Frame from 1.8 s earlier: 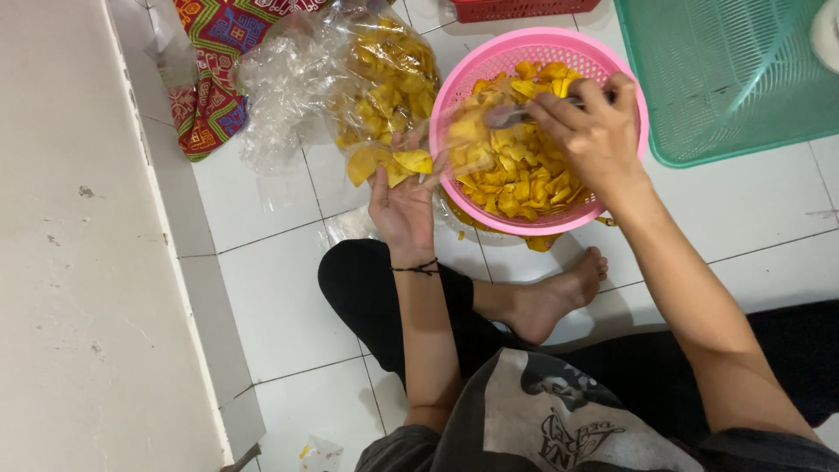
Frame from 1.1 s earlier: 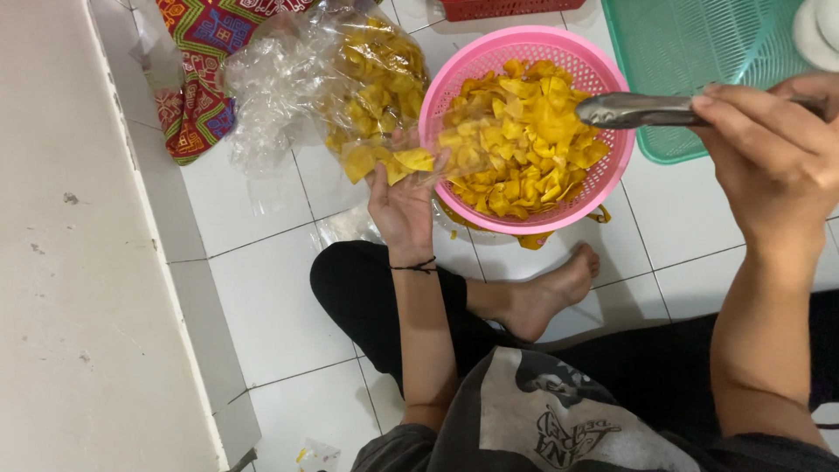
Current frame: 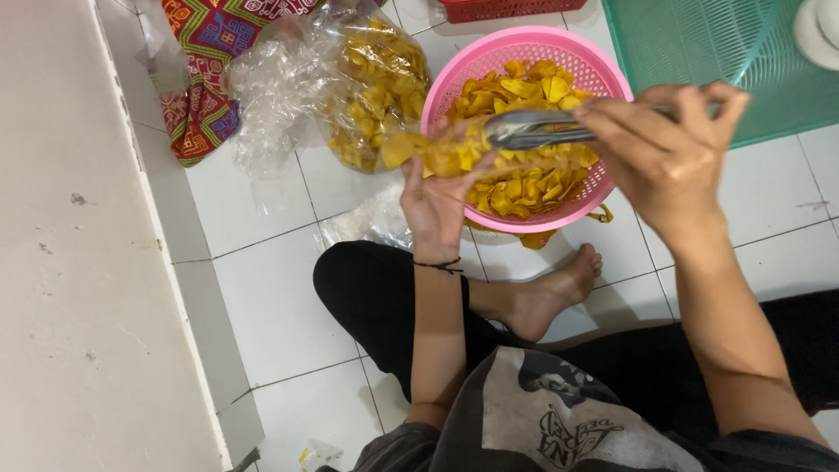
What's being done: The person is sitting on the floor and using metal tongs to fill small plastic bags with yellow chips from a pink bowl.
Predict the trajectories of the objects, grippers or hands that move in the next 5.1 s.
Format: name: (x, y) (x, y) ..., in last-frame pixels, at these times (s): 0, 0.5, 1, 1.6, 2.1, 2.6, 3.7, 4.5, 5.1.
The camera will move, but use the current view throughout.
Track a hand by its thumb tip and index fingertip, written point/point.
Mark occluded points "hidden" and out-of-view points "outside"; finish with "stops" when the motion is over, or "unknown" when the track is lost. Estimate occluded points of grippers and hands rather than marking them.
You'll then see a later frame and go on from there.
metal tongs: (564, 127) (551, 147) (503, 120) (520, 124) (648, 102) (616, 149) (616, 139) (573, 144) (576, 145)
small clear plastic bag of chips: (456, 152) (417, 149) (415, 147) (414, 148) (423, 153) (443, 155) (445, 153) (461, 151) (449, 151)
left hand: (417, 155)/(416, 151) (380, 160)/(376, 139) (377, 161)/(375, 142) (379, 162)/(389, 141) (385, 164)/(390, 143) (393, 160)/(415, 128) (399, 159)/(415, 128) (424, 154)/(439, 120) (415, 155)/(414, 131)
right hand: (585, 111)/(578, 103) (562, 166)/(554, 138) (484, 146)/(487, 145) (531, 129)/(521, 117) (665, 99)/(679, 93) (627, 164)/(646, 134) (646, 129)/(646, 117) (599, 133)/(592, 128) (598, 139)/(596, 128)

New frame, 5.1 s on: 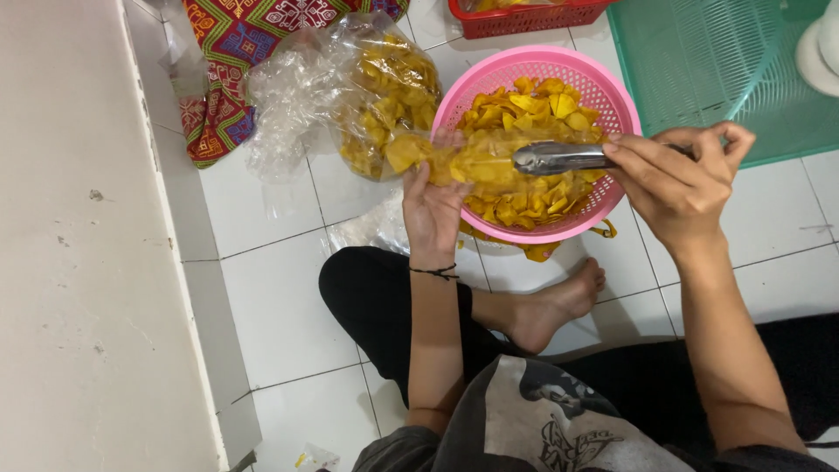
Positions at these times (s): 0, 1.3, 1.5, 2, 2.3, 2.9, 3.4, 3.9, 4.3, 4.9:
metal tongs: (585, 157) (582, 160) (600, 155) (618, 155) (587, 160) (579, 159) (568, 164) (553, 167) (552, 175) (666, 107)
left hand: (426, 163)/(426, 140) (435, 166)/(422, 155) (419, 166)/(411, 149) (423, 167)/(410, 145) (441, 169)/(430, 156) (444, 166)/(425, 141) (403, 161)/(422, 128) (412, 159)/(400, 131) (401, 159)/(403, 130) (382, 172)/(386, 145)
right hand: (606, 152)/(605, 142) (601, 157)/(603, 146) (626, 147)/(621, 140) (644, 146)/(648, 138) (610, 155)/(608, 148) (600, 153)/(600, 149) (593, 157)/(587, 156) (576, 160)/(569, 154) (574, 166)/(565, 165) (675, 126)/(706, 94)

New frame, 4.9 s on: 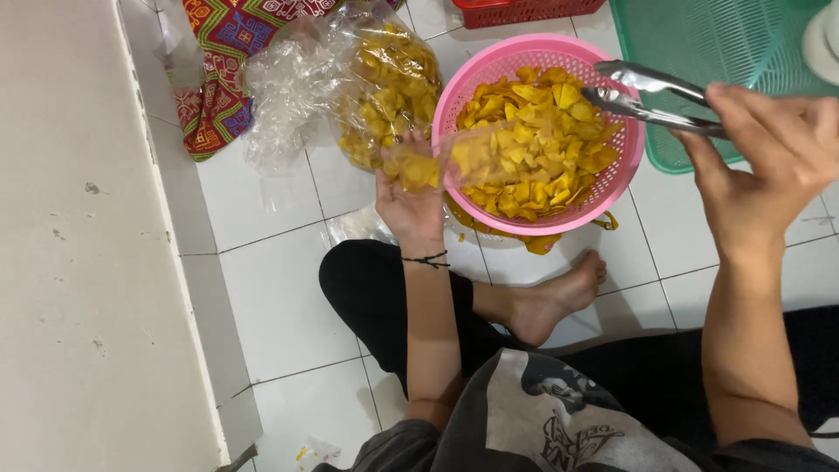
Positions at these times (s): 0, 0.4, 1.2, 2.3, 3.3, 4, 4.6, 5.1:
metal tongs: (669, 102) (617, 139) (674, 127) (613, 139) (622, 121) (713, 121) (606, 149) (604, 137)
small clear plastic bag of chips: (447, 161) (448, 162) (453, 162) (470, 160) (455, 158) (455, 158) (477, 164) (472, 159)
left hand: (381, 167)/(385, 141) (380, 161)/(396, 133) (384, 165)/(393, 140) (405, 162)/(400, 137) (393, 164)/(384, 141) (391, 162)/(385, 139) (417, 161)/(404, 125) (412, 162)/(400, 130)
right hand: (677, 121)/(709, 89) (641, 140)/(635, 115) (691, 138)/(715, 110) (640, 129)/(649, 118) (643, 108)/(643, 99) (738, 132)/(775, 112) (632, 138)/(632, 129) (626, 144)/(632, 116)

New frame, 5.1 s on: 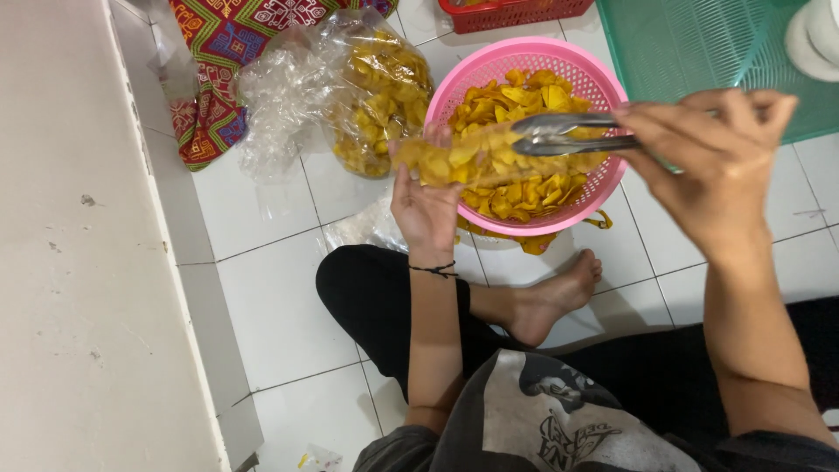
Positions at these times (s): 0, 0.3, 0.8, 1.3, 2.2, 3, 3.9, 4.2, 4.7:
metal tongs: (593, 132) (659, 88) (614, 98) (604, 100) (605, 101) (601, 93) (685, 94) (657, 106) (604, 132)
small clear plastic bag of chips: (463, 159) (444, 158) stops
left hand: (403, 164)/(391, 132) (384, 167)/(369, 146) stops
right hand: (615, 139)/(619, 111) (686, 103)/(695, 66) (634, 92)/(630, 73) (624, 90)/(623, 80) (623, 90)/(619, 79) (623, 79)/(620, 69) (709, 109)/(735, 75) (689, 113)/(703, 97) (634, 126)/(639, 126)

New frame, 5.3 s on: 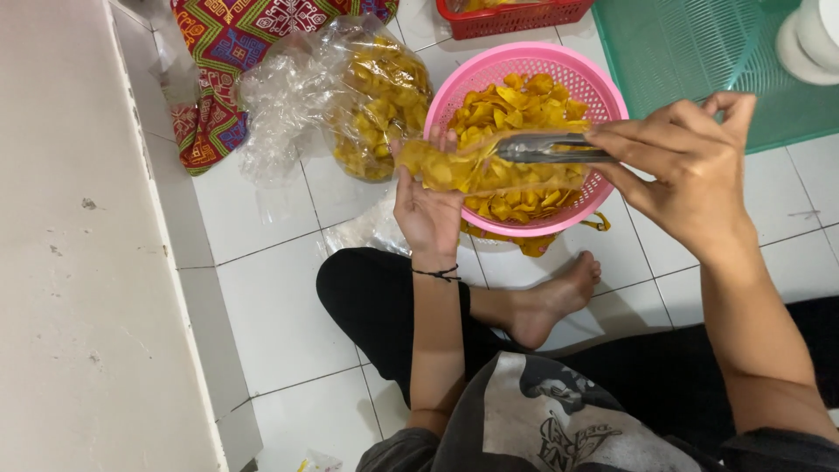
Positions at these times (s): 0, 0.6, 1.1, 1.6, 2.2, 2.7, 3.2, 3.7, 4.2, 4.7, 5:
metal tongs: (570, 148) (660, 100) (625, 133) (610, 133) (685, 115) (581, 157) (680, 102) (619, 145) (613, 143) (631, 127) (674, 95)
small clear plastic bag of chips: (465, 168) (443, 162) (441, 162) (442, 163) (445, 162) (468, 167) (451, 165) stops
left hand: (404, 166)/(395, 133) (381, 172)/(371, 148) (382, 172)/(372, 146) (382, 174)/(373, 149) (382, 171)/(373, 145) (404, 168)/(399, 138) (387, 172)/(380, 144) stops
right hand: (589, 159)/(589, 132) (694, 118)/(695, 81) (644, 125)/(637, 116) (631, 120)/(626, 112) (723, 119)/(743, 106) (609, 146)/(601, 133) (719, 117)/(726, 82) (629, 136)/(628, 124) (635, 130)/(635, 128) (656, 114)/(644, 106) (720, 90)/(713, 92)

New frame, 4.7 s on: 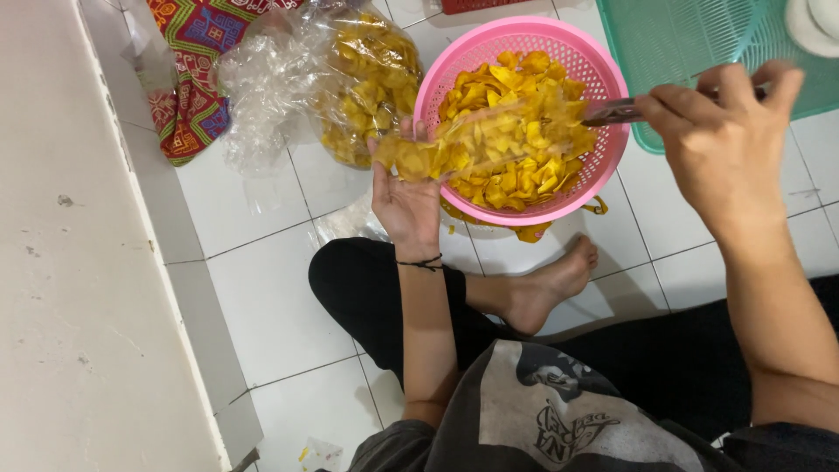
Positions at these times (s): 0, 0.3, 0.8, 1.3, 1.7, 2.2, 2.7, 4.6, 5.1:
metal tongs: (633, 110) (680, 76) (659, 131) (572, 149) (589, 140) (574, 142) (630, 96) (566, 136) (566, 136)
small clear plastic bag of chips: (442, 152) (443, 152) (444, 154) (467, 157) (466, 154) (473, 161) (459, 154) outside hidden
left hand: (377, 161)/(368, 133) (377, 163)/(369, 134) (372, 165)/(369, 133) (398, 155)/(395, 125) (399, 154)/(394, 125) (406, 156)/(406, 121) (391, 162)/(396, 126) (403, 214)/(375, 196) (403, 219)/(378, 202)
right hand: (660, 96)/(647, 88) (730, 70)/(722, 73) (712, 110)/(702, 124) (597, 134)/(592, 131) (625, 119)/(613, 121) (605, 130)/(604, 122) (609, 143)/(653, 77) outside unknown

